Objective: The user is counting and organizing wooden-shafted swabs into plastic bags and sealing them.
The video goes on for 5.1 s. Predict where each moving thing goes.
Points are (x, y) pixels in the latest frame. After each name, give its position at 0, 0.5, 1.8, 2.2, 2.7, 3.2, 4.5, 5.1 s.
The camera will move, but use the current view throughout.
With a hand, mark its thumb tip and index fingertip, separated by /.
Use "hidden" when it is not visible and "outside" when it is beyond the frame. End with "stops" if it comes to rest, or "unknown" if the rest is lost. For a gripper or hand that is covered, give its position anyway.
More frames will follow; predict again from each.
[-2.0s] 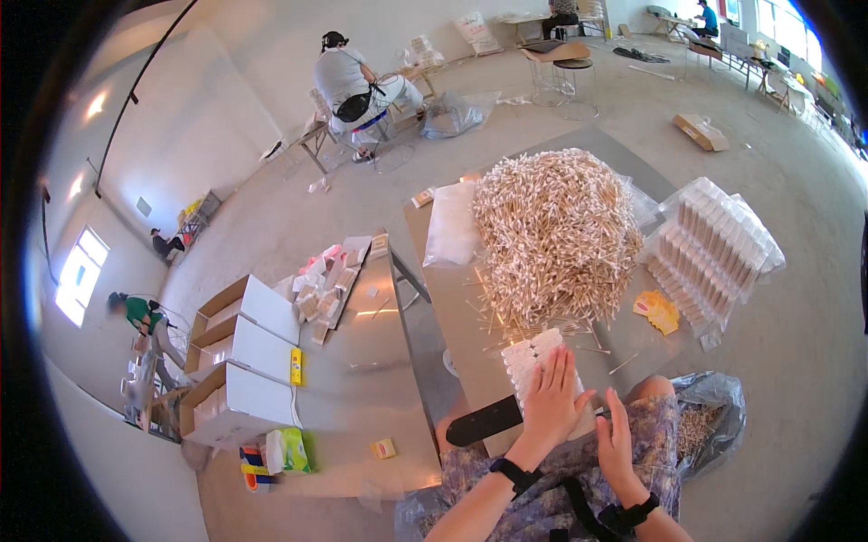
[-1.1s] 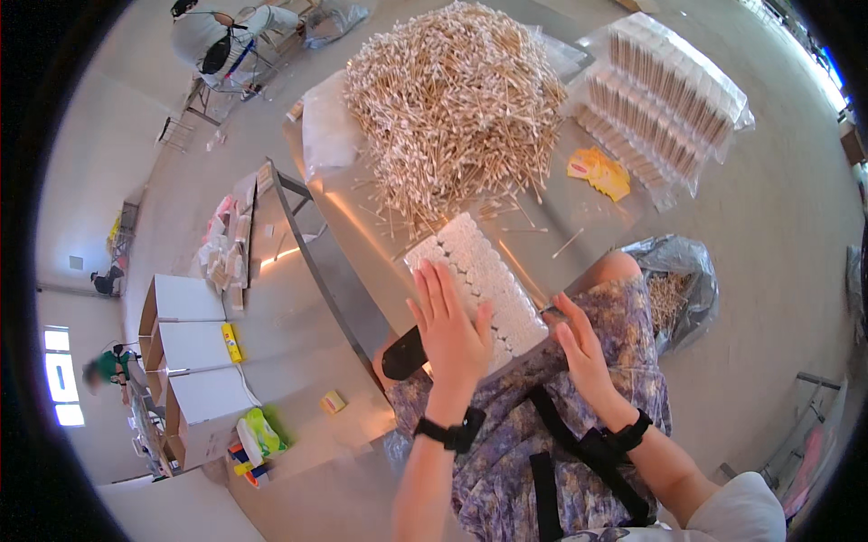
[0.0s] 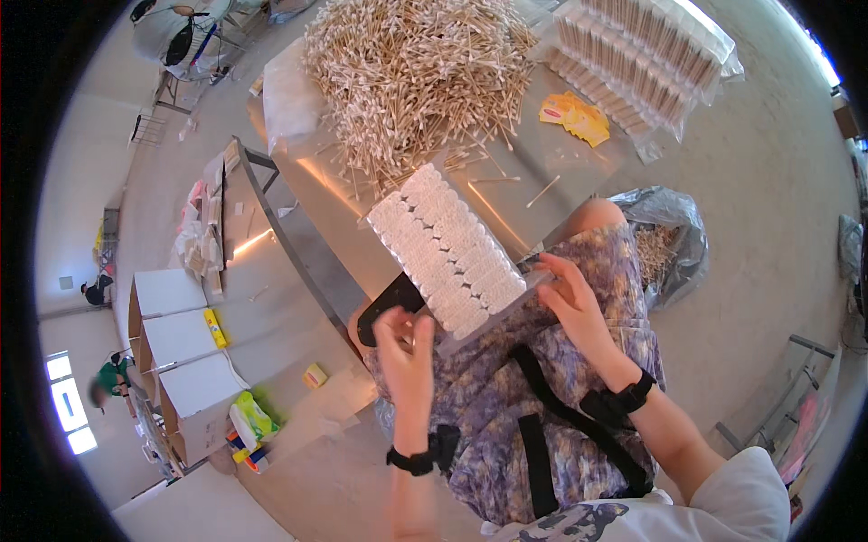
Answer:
large clear bag of swab packs: (448, 253) (429, 245) (433, 277) (398, 257) (398, 253) (393, 257) (412, 286) (422, 280)
left hand: (411, 317)/(401, 316) (404, 323)/(413, 331) (354, 302)/(357, 295) (340, 286)/(344, 284) (346, 288)/(347, 290) (339, 283)/(331, 279) (399, 300)/(397, 285) (374, 308)/(367, 298)
right hand: (541, 287)/(545, 252) (516, 246)/(519, 247) (533, 319)/(530, 314) (533, 341)/(533, 335) (532, 217)/(534, 211) (460, 139)/(464, 102) (442, 270)/(434, 263) (449, 249)/(447, 236)

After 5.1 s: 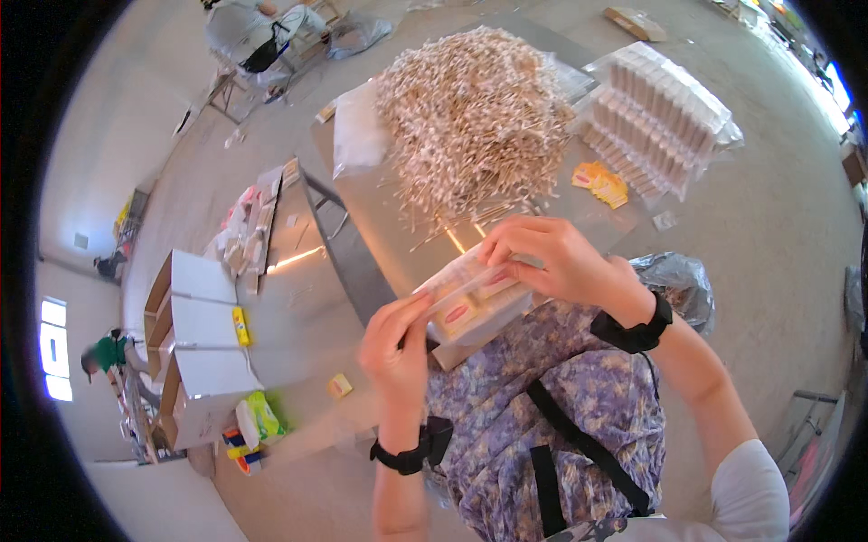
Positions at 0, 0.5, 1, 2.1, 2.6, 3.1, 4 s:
large clear bag of swab packs: (472, 295) (481, 311) (625, 289) (702, 83) (709, 81) stops
left hand: (426, 317)/(422, 306) (420, 323)/(417, 319) (558, 280)/(508, 227) (478, 392)/(477, 413) (477, 396)/(482, 391) (478, 399)/(485, 392) (370, 416)/(356, 414)
right hand: (497, 273)/(498, 261) (574, 288)/(550, 218) (680, 349)/(632, 301) (729, 114)/(725, 130) (622, 190)/(618, 145) (580, 145)/(589, 113) (556, 345)/(548, 311)

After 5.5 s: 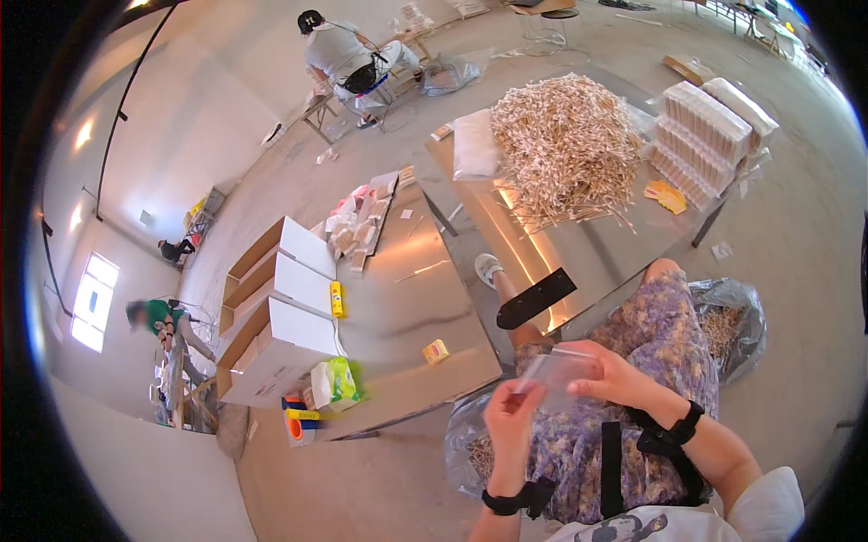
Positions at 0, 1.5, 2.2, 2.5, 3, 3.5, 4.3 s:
small clear zip bag: (559, 377) (608, 371) (595, 399) (572, 358) (573, 414) (575, 407) (578, 404)
small clear zip bag: hidden (445, 353) (397, 367) stops
left hand: (527, 387)/(521, 382) (449, 380)/(440, 375) (572, 395)/(574, 390) (555, 384)/(558, 383) (575, 407)/(572, 414) (580, 404)/(576, 414) (598, 414)/(583, 380)
right hand: (569, 382)/(561, 356) (610, 353)/(616, 357) (602, 382)/(602, 377) (615, 379)/(611, 361) (586, 419)/(577, 403) (594, 402)/(594, 393) (592, 402)/(593, 395)

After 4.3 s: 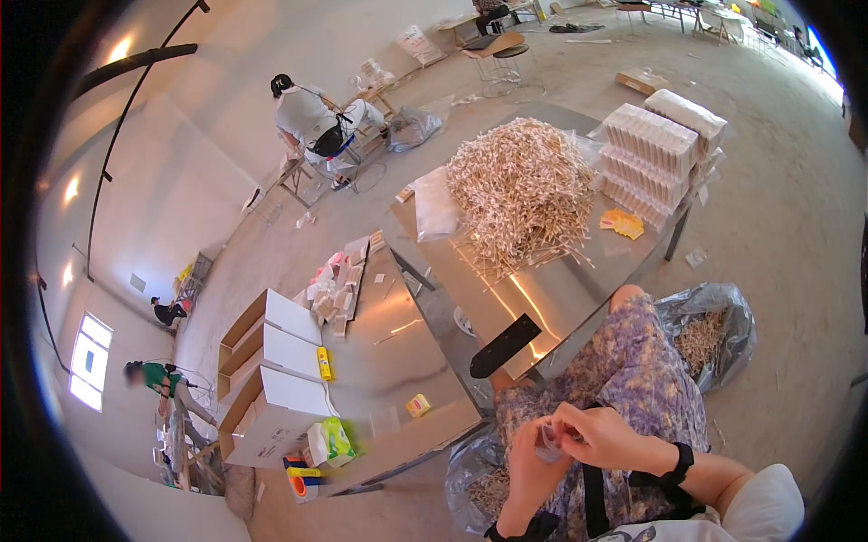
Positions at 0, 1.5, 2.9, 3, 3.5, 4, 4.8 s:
small clear zip bag: (549, 440) (525, 455) (452, 394) (458, 389) (473, 367) stops
left hand: (574, 446)/(553, 417) (550, 456)/(530, 443) (461, 403)/(449, 388) (467, 397)/(453, 381) (477, 380)/(467, 352) (478, 377)/(472, 346) (484, 382)/(465, 344)
right hand: (561, 438)/(561, 431) outside (621, 380)/(613, 372) (622, 379)/(614, 371) (611, 379)/(603, 372) stops

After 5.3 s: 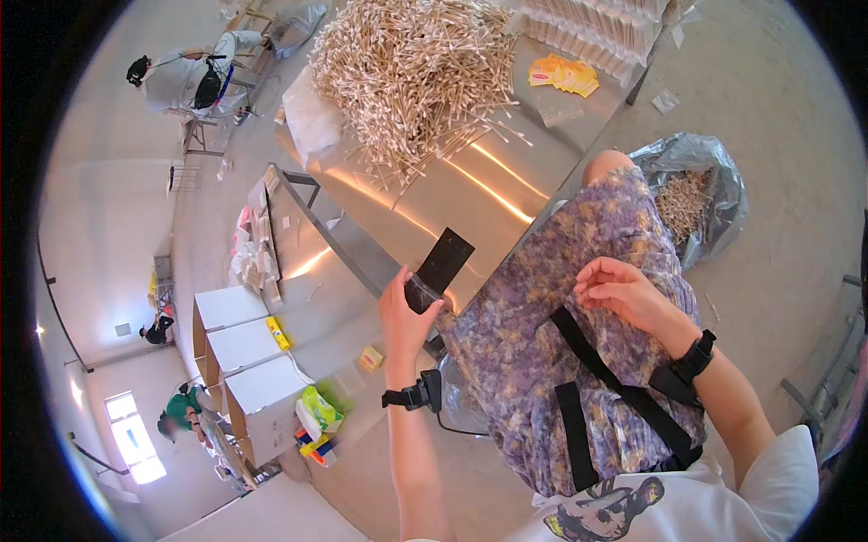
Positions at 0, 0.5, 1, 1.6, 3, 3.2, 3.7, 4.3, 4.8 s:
small bunch of wooden cotton swabs: hidden hidden hidden (467, 189) (469, 208) (468, 208) (473, 206) (469, 206) (461, 214)
left hand: (439, 304)/(404, 269) (471, 282)/(412, 254) (465, 226)/(437, 201) (475, 213)/(475, 204) (497, 299)/(539, 278) (585, 441)/(596, 341) (537, 418)/(559, 324) (560, 444)/(595, 369) (506, 446)/(522, 385)
right hand: (591, 289)/(583, 279) (596, 295)/(587, 285) (522, 185)/(521, 159) (515, 154)/(500, 142) (506, 190)/(492, 181) (504, 190)/(490, 181) (503, 189)/(488, 178) (493, 187)/(463, 174) (484, 192)/(460, 186)

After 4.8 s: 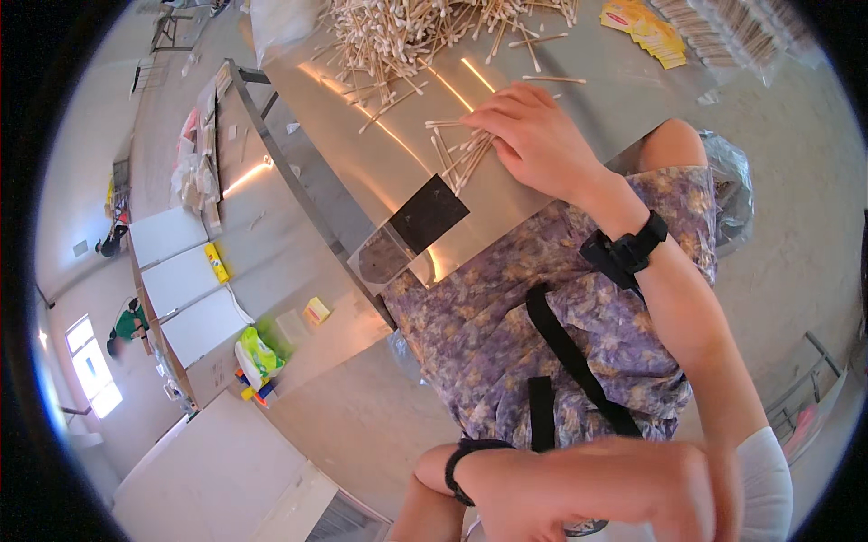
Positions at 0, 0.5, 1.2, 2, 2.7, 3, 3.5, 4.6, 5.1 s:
small bunch of wooden cotton swabs: (464, 156) (461, 156) (463, 163) (468, 148) (494, 148) (491, 137) (488, 131) (497, 136) (502, 156)
left hand: outside (461, 185)/(420, 155) (450, 183)/(443, 174) (449, 155)/(455, 112) (484, 149)/(467, 128) (535, 145)/(465, 102) (543, 166)/(476, 113) (538, 162)/(461, 117) (539, 182)/(472, 129)
right hand: (502, 134)/(473, 119) (500, 143)/(483, 128) (530, 115)/(516, 111) (502, 155)/(495, 140) (526, 132)/(525, 102) (562, 106)/(567, 73) (551, 108)/(551, 75) (541, 114)/(534, 109) (514, 121)/(501, 111)

